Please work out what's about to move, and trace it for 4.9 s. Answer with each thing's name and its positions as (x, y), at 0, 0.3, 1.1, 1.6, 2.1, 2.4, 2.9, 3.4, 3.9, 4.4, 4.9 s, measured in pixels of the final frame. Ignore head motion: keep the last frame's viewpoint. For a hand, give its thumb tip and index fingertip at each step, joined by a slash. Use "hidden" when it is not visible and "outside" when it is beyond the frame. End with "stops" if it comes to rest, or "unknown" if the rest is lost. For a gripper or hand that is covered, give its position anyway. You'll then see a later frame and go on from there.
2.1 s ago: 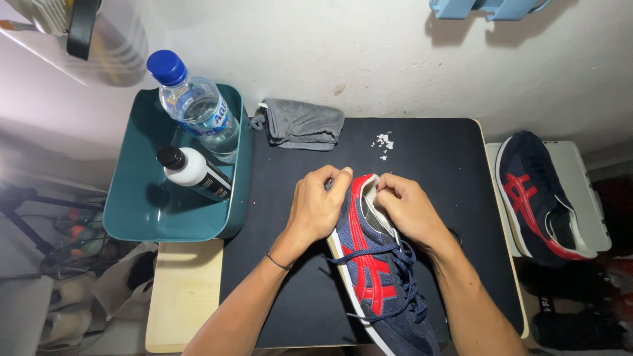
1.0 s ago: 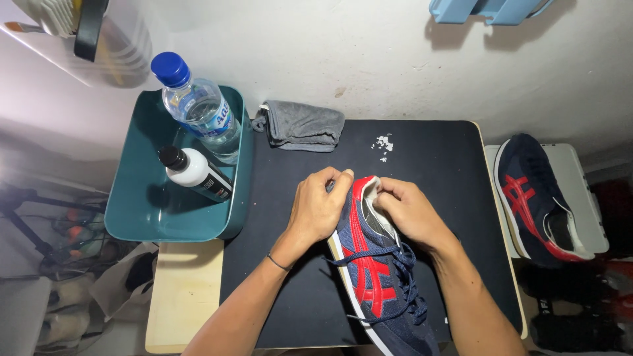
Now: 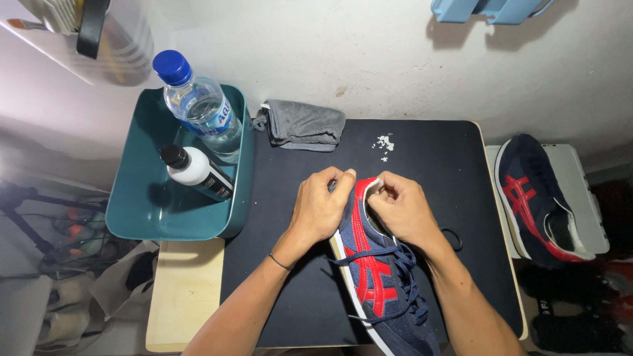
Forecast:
navy sneaker with red stripes: (381, 271) (381, 270) (366, 269) (358, 269) (349, 270) (351, 271) (352, 272) stops
left hand: (352, 173)/(350, 192) (351, 172)/(351, 189) (362, 194)/(366, 195) (369, 195)/(372, 189) (369, 188)/(366, 193) (367, 187)/(367, 195) (367, 190)/(365, 200) (366, 193)/(363, 200) (369, 186)/(368, 198) (366, 188)/(368, 199) (370, 191)/(367, 206)
right hand: (374, 201)/(370, 199) (377, 209)/(365, 203) (377, 187)/(376, 188) (375, 184)/(373, 193) (375, 188)/(376, 200) (376, 187)/(375, 200) (378, 189)/(379, 202) (379, 189)/(381, 201) stops

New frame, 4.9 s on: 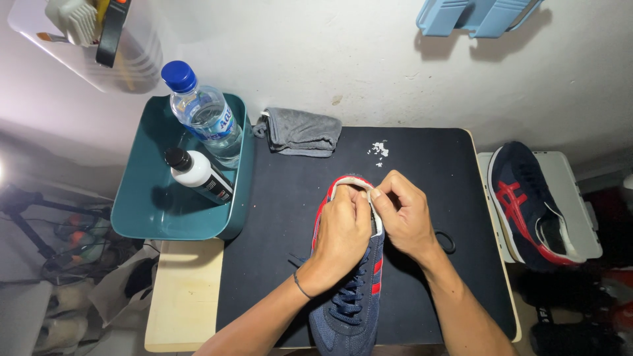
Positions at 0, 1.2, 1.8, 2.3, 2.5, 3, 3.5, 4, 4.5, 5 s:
left hand: (362, 192)/(359, 206) (365, 197)/(369, 206) (364, 201)/(367, 210) (367, 205)/(367, 206) (369, 205)/(366, 204) (372, 202)/(370, 207) (367, 204)/(367, 207) (366, 204)/(368, 208) (368, 207)/(367, 212) (350, 166)/(353, 168)
right hand: (373, 190)/(376, 203) (372, 188)/(375, 201) (371, 188)/(372, 199) (372, 187)/(373, 198) (373, 188)/(373, 199) (364, 189)/(365, 202) (374, 186)/(375, 198) (374, 186)/(375, 198) (374, 186)/(375, 197) (379, 179)/(374, 193)

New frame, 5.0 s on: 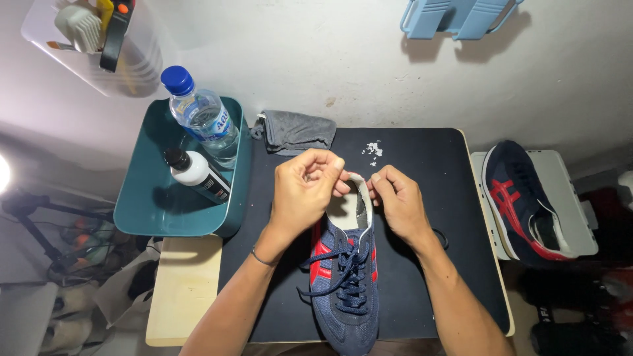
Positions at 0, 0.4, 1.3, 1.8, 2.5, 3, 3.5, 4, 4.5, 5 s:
navy sneaker with red stripes: (344, 263) (344, 263) (344, 263) (350, 261) (361, 261) stops
left hand: (341, 163)/(344, 165) (366, 138)/(364, 150) (350, 133)/(357, 139) (345, 184)/(350, 164) (339, 178)/(344, 169) stops
right hand: (372, 176)/(367, 190) (402, 162)/(390, 172) (369, 185)/(373, 190) (354, 190)/(358, 201) (365, 183)/(355, 195) (353, 199)/(353, 201) (354, 202)/(356, 201) (347, 193)/(352, 200) (352, 194)/(351, 190) (366, 192)/(355, 190)

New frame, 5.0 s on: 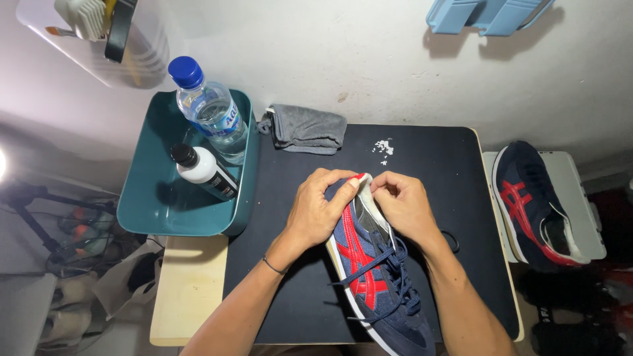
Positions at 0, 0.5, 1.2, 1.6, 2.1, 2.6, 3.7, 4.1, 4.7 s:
navy sneaker with red stripes: (375, 267) (375, 267) (372, 268) (365, 267) (359, 270) (360, 269) (350, 269) (353, 270) (355, 270)
left hand: (357, 181)/(359, 175) (360, 182)/(362, 175) (358, 183)/(361, 173) (358, 182)/(355, 168) (340, 186)/(347, 175) (350, 205)/(356, 204) (361, 202)/(361, 212) (361, 204)/(363, 216) (360, 208)/(363, 220)
right hand: (379, 193)/(368, 192) (370, 197)/(370, 194) (369, 201)/(372, 202) (373, 200)/(371, 203) (369, 202)/(367, 214) stops

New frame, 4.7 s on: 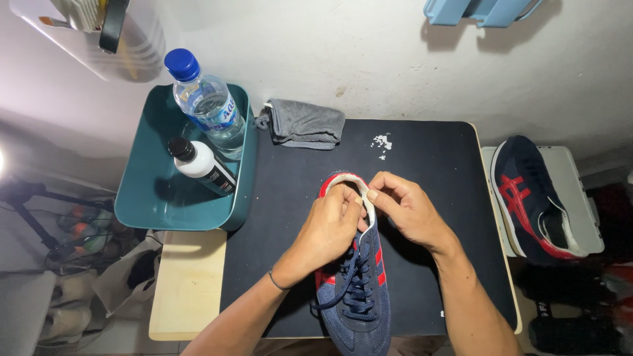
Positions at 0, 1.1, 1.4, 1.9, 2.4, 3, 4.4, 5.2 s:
left hand: (357, 200)/(361, 213) (359, 200)/(360, 212) (360, 200)/(363, 213) (364, 196)/(364, 211) (363, 199)/(365, 214) (362, 201)/(365, 210) (367, 190)/(369, 194) (386, 138)/(376, 145)
right hand: (363, 194)/(366, 204) (366, 193)/(369, 204) (365, 193)/(368, 204) (364, 194)/(367, 205) (367, 192)/(369, 203) (367, 192)/(370, 202) (377, 202)/(372, 199) (416, 161)/(410, 167)

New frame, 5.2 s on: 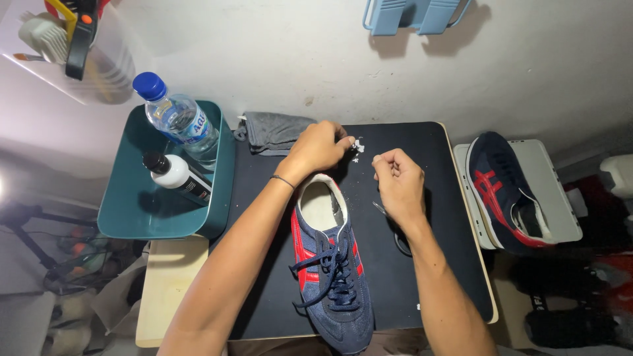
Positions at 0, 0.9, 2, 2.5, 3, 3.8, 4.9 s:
navy sneaker with red stripes: (330, 262) (332, 223) (296, 214) (280, 214) (294, 210) (281, 203) (302, 212)
left hand: (351, 140)/(344, 148) (341, 200)/(320, 161) (278, 163)/(301, 172) (277, 157)/(303, 166) (274, 166)/(287, 161) (256, 157)/(298, 146) (278, 172)/(294, 164)
right hand: (379, 160)/(375, 166) (327, 181)/(326, 175) (342, 192)/(327, 189) (327, 211)/(318, 218) (331, 200)/(318, 197) (345, 161)/(336, 147) (366, 154)/(353, 149)

